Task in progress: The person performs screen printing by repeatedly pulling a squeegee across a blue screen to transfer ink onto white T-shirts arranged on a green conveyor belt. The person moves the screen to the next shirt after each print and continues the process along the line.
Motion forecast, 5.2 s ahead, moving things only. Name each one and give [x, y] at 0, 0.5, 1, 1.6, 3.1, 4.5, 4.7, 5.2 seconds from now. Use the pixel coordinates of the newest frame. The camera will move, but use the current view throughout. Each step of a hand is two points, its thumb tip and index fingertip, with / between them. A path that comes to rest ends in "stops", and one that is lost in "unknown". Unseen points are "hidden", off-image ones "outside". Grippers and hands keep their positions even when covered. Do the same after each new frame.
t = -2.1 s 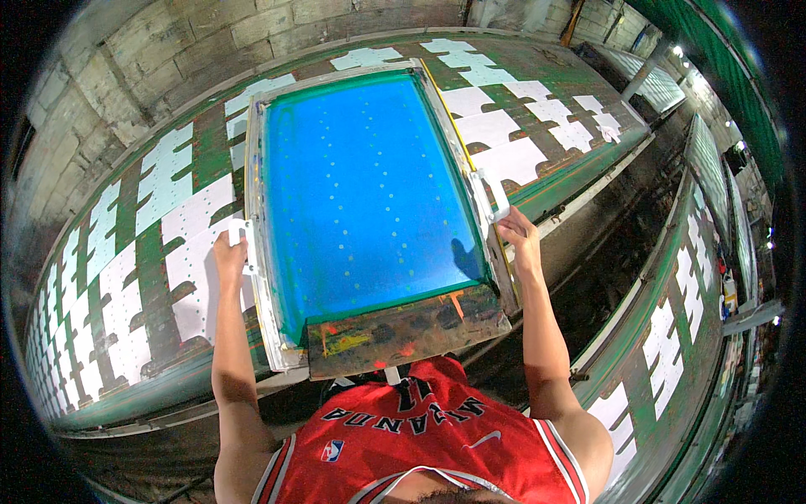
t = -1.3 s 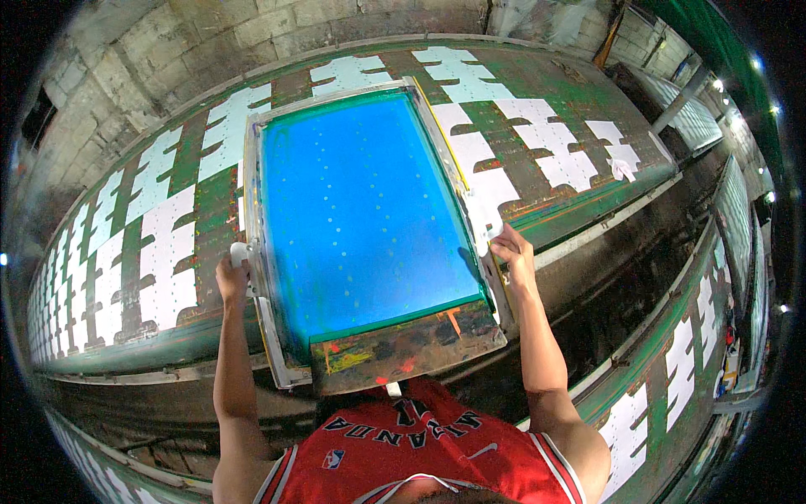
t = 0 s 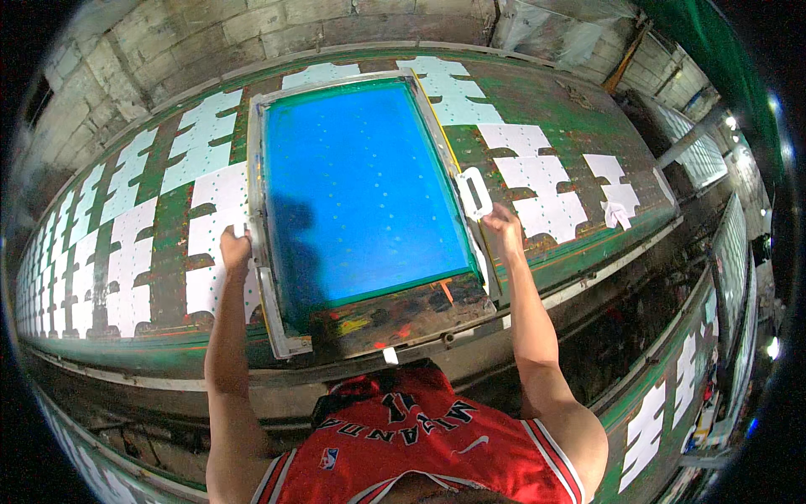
blue printing screen with metal frame: [363, 202] [393, 204] [405, 206] [406, 208] [402, 211] [405, 215] [399, 213] [394, 209]
paint-stained wooden squeegee: [402, 320] [428, 315] [437, 314] [436, 313] [439, 310] [437, 269] [423, 221] [395, 134]
left hand: [246, 234]/[240, 229] [275, 241]/[268, 237] [290, 243]/[281, 236] [292, 246]/[283, 238] [298, 236]/[297, 223] [299, 234]/[297, 220] [300, 238]/[297, 221] [300, 248]/[297, 229]
right hand: [486, 219]/[494, 205] [507, 221]/[506, 211] [517, 223]/[516, 219] [517, 220]/[516, 223] [464, 327]/[448, 314] [441, 279]/[439, 268] [428, 229]/[425, 221] [398, 138]/[400, 134]

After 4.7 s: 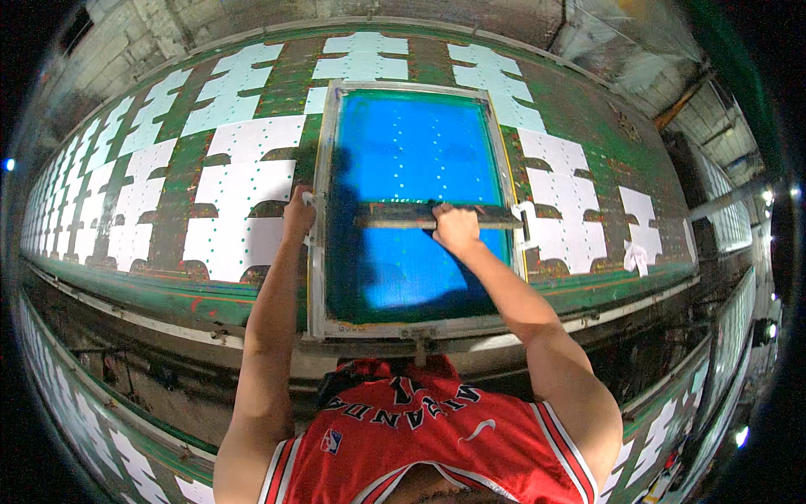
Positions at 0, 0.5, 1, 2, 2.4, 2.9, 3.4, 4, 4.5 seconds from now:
blue printing screen with metal frame: [416, 202] [411, 197] [408, 196] [413, 203] [411, 211] [410, 212] [393, 204] [303, 244] [332, 240]
paint-stained wooden squeegee: [437, 217] [430, 119] [424, 90] [436, 278] [427, 323] [413, 325] [394, 319] [318, 355] [334, 354]
left hand: [309, 207]/[309, 189] [305, 217]/[307, 197] [305, 218]/[305, 199] [309, 210]/[306, 193] [305, 211]/[296, 200] [301, 217]/[289, 214] [266, 214]/[258, 211] [192, 262]/[189, 259] [208, 245]/[202, 240]
right hand: [441, 226]/[440, 217] [432, 124]/[434, 121] [433, 94]/[435, 90] [431, 286]/[431, 279] [425, 346]/[420, 323] [511, 249]/[516, 237] [497, 248]/[499, 230] [415, 281]/[424, 252] [437, 294]/[452, 265]

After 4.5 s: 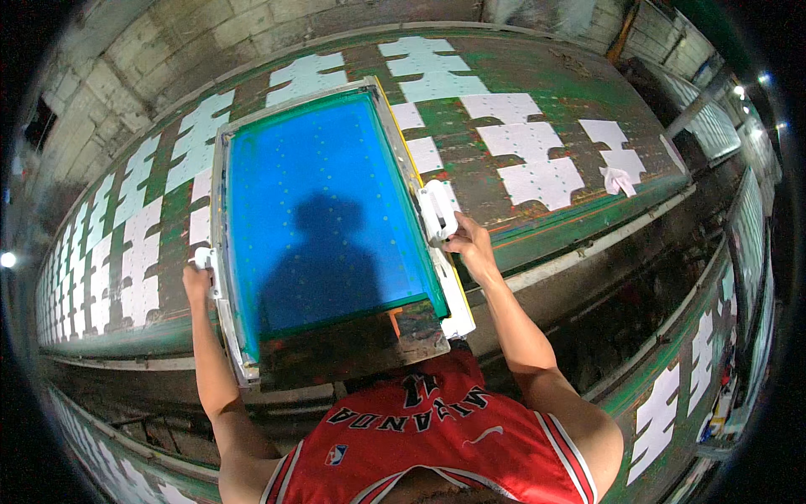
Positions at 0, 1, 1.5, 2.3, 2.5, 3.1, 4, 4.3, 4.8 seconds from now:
blue printing screen with metal frame: [322, 224] [544, 204] [620, 230] [695, 262] [717, 277] [735, 364] [717, 395] [713, 398] [706, 402]
paint-stained wooden squeegee: [355, 346] [493, 314] [537, 305] [623, 286] [649, 290] [701, 336] [706, 334] [703, 336] [695, 340]
left hand: [203, 270]/[196, 267] [399, 180]/[394, 176] [529, 146]/[525, 141] [666, 165]/[664, 163] [697, 174]/[695, 171] [754, 276]/[753, 275] [745, 342]/[744, 345] [740, 347]/[739, 349] [734, 349]/[733, 351]
right hand: [446, 246]/[453, 215] [618, 265]/[622, 246] [652, 312]/[659, 302] [689, 348]/[692, 349] [703, 363]/[704, 369] [696, 436]/[689, 447] [680, 426]/[664, 444] [677, 428]/[661, 444] [665, 432]/[653, 444]

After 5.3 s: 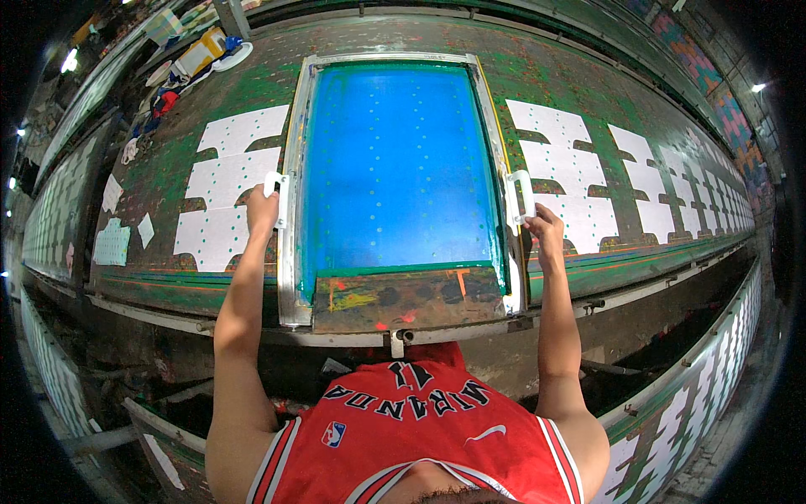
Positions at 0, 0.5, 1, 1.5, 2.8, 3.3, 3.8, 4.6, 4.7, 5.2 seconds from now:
blue printing screen with metal frame: [401, 178] [404, 186] [409, 190] [412, 189] [413, 193] [417, 190] [422, 195] [428, 204] stops
paint-stained wooden squeegee: [408, 300] [413, 299] [418, 301] [424, 272] [420, 144] [418, 93] [422, 98] [446, 273] [443, 295] [441, 311]
left hand: [274, 193]/[271, 189] [285, 196]/[279, 192] [296, 195]/[294, 176] [297, 192]/[300, 173] [311, 206]/[312, 187] [322, 208]/[315, 194] [327, 209]/[319, 195] [323, 201]/[322, 185] [322, 201]/[321, 185] [314, 198]/[307, 187]
right hand: [530, 218]/[529, 206] [521, 218]/[537, 207] [452, 324]/[432, 300] [433, 282]/[432, 270] [423, 148]/[426, 143] [425, 93]/[429, 88] [431, 96]/[432, 94] [452, 282]/[455, 272] [453, 305]/[455, 293] [481, 318]/[480, 285]

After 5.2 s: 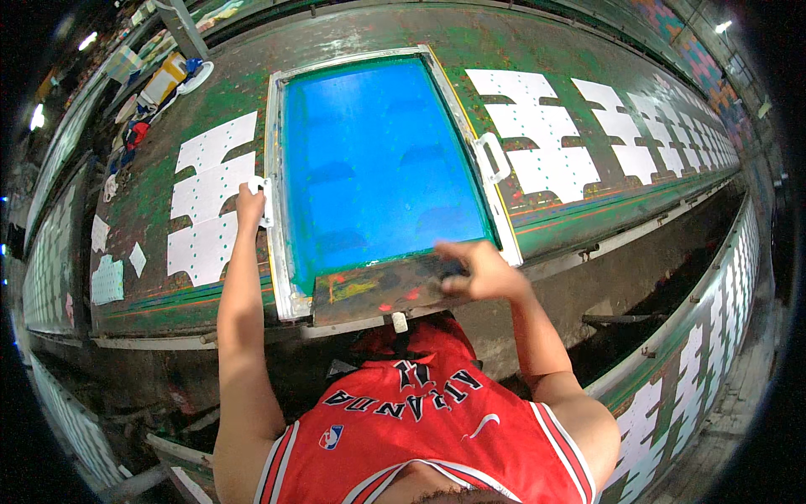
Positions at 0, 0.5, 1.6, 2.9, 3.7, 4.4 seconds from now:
blue printing screen with metal frame: [378, 171] [381, 167] [401, 143] [585, 161] [598, 131] [621, 132]
paint-stained wooden squeegee: [403, 287] [403, 287] [421, 270] [605, 264] [621, 221] [641, 207]
left hand: [258, 192]/[251, 182] [256, 199]/[247, 201] [250, 177]/[243, 179] [472, 173]/[464, 169] [505, 128]/[497, 128] [562, 139]/[558, 138]
right hand: [450, 287]/[442, 248] [501, 178]/[505, 169] [520, 159]/[526, 144] [655, 188]/[651, 179] [656, 151]/[650, 145] [663, 155]/[657, 150]

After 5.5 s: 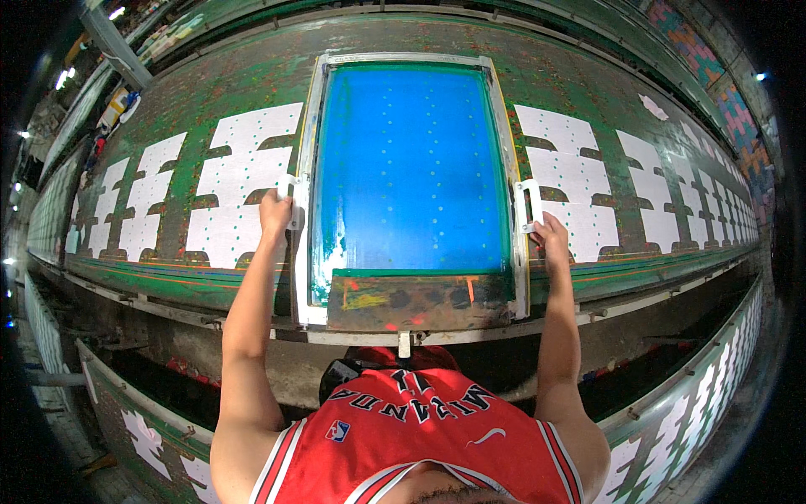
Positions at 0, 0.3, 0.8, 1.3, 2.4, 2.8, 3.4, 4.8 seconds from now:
paint-stained wooden squeegee: [419, 302] [424, 302] [425, 301] [422, 302] [435, 261] [416, 244] [405, 264] [432, 258]
left hand: [287, 198]/[283, 194] [294, 197]/[287, 193] [295, 198]/[288, 195] [308, 192]/[299, 171] [312, 189]/[305, 171] [312, 190]/[304, 171] [311, 190]/[305, 171] [308, 195]/[299, 178]
right hand: [536, 222]/[537, 212] [537, 222]/[540, 211] [523, 225]/[538, 210] [449, 325]/[432, 308] [443, 272]/[447, 258] [420, 260]/[429, 241] [408, 277]/[417, 261] [441, 273]/[446, 257]

